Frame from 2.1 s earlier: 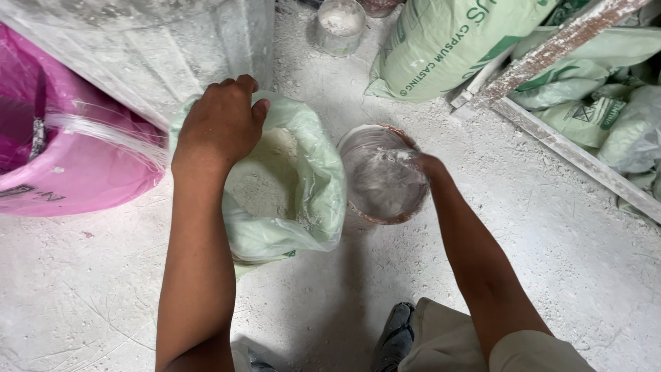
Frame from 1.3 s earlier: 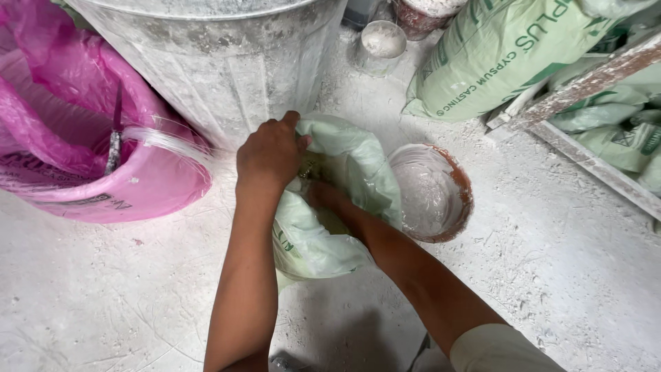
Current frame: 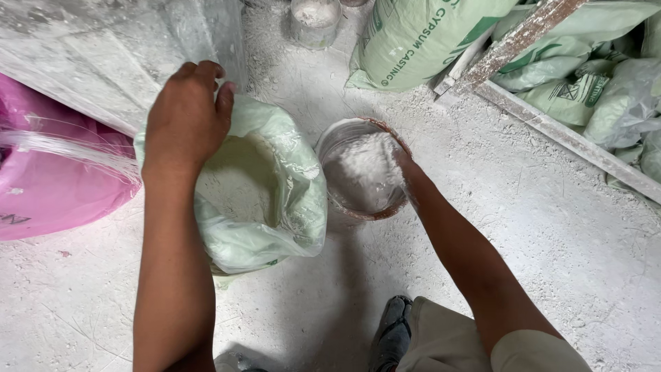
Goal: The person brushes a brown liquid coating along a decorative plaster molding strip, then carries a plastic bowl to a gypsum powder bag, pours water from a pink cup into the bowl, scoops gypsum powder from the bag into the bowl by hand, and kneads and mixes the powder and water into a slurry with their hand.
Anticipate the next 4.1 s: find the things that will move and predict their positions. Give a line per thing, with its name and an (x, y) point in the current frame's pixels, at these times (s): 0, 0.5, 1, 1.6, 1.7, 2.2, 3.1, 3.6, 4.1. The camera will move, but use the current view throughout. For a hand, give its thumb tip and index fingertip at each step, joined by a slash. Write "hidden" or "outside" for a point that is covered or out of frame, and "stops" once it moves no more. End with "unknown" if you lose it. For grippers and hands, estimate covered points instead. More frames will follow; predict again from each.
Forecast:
left hand: (229, 88)/(219, 77) (205, 108)/(177, 89) (227, 130)/(206, 130) (220, 107)/(197, 89) (226, 102)/(206, 80) (229, 109)/(213, 129) (210, 101)/(187, 86) (171, 129)/(175, 104) (180, 126)/(185, 105)
right hand: (368, 131)/(362, 138) (304, 138)/(293, 130) (224, 196)/(230, 190) (221, 197)/(220, 192) (219, 193)/(217, 184) (343, 144)/(338, 132) (242, 191)/(241, 184) (231, 218)/(233, 209) (232, 222)/(237, 212)

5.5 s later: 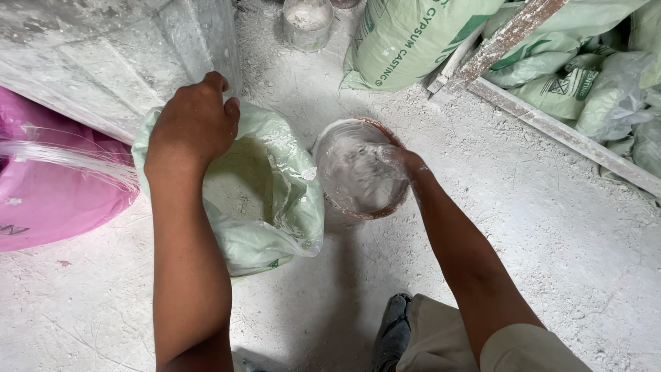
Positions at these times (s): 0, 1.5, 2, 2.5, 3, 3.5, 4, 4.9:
open green gypsum powder bag: (241, 188) (241, 187) (232, 184) (231, 185) (232, 185) (231, 185) (228, 182) (209, 181)
left hand: (232, 101)/(219, 88) (213, 117)/(206, 95) (243, 121)/(234, 97) (248, 120)/(239, 97) (254, 123)/(243, 107) (254, 125)/(243, 110) (229, 122)/(223, 93) (187, 122)/(167, 90)
right hand: (364, 145)/(358, 141) (330, 133)/(311, 142) (352, 150)/(355, 148) (297, 178)/(313, 138) (294, 171)/(306, 147) (302, 168)/(308, 158) (323, 153)/(319, 149) (345, 186)/(350, 185)

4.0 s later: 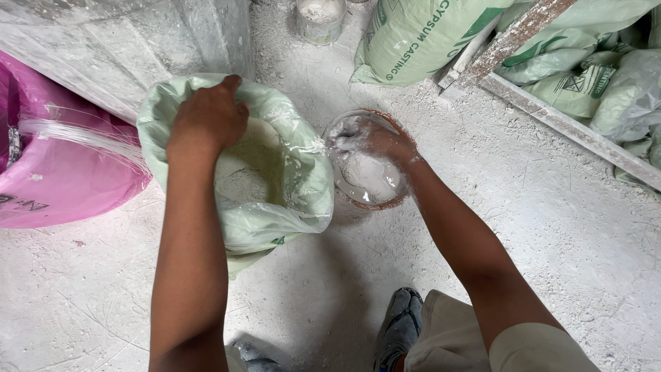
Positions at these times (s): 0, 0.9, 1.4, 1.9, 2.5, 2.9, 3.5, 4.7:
plaster-coated orange plastic bowl: (369, 159) (369, 159) (370, 158) (370, 157) (402, 194) (659, 360) hidden outside
open green gypsum powder bag: (239, 167) (220, 167) (227, 167) stops
left hand: (242, 108)/(236, 79) (201, 107)/(182, 76) (374, 233)/(363, 220) (354, 187)/(343, 192) (362, 211)/(349, 222) (468, 346)/(443, 363) unknown
right hand: (332, 142)/(329, 139) (353, 179)/(358, 178) (366, 135)/(374, 133) (376, 117)/(383, 111) (430, 160)/(427, 160) outside outside outside

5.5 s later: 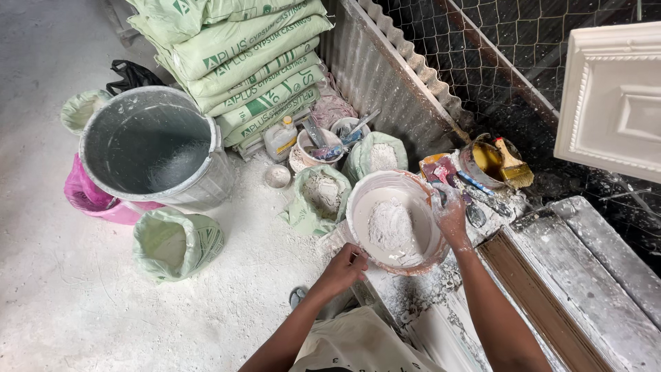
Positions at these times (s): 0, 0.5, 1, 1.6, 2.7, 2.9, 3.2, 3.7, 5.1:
left hand: (366, 254)/(362, 256) (370, 250)/(358, 248) (359, 246)/(334, 236) (357, 217)/(330, 208) (361, 222)/(337, 201) stops
right hand: (434, 192)/(436, 186) (430, 186)/(432, 182) (424, 187)/(427, 177) (424, 198)/(431, 186) (433, 208)/(441, 197) (426, 213)/(427, 199) (397, 230)/(396, 214) (384, 255)/(382, 249) (418, 226)/(421, 223)

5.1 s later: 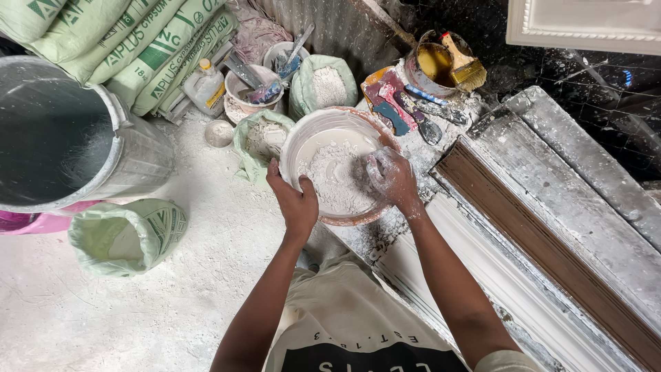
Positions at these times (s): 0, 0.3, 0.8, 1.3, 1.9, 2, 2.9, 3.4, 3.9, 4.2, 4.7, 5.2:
left hand: (303, 178)/(273, 161) (304, 178)/(275, 160) (304, 177)/(276, 159) (304, 177)/(277, 158) (304, 176)/(278, 157) (304, 176)/(277, 157) (295, 169)/(268, 157) stops

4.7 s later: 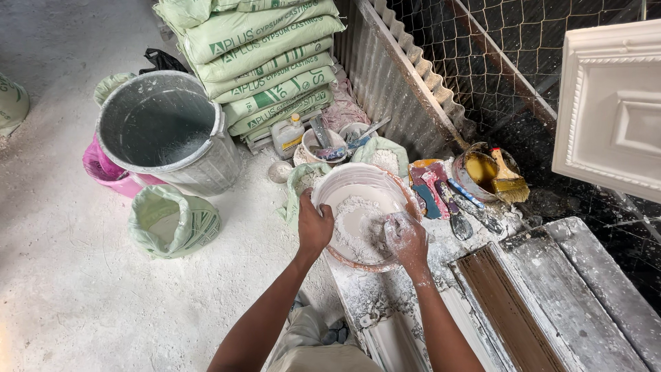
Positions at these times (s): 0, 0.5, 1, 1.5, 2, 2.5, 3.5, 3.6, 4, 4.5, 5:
right hand: (389, 220)/(390, 218) (389, 219)/(391, 218) (389, 219)/(391, 219) (384, 228)/(386, 221) (384, 228)/(386, 221) (384, 229)/(385, 221) (374, 215)/(380, 197) (370, 205)/(371, 191) (360, 189)/(359, 192) (362, 201)/(366, 209) (363, 229)/(365, 219)

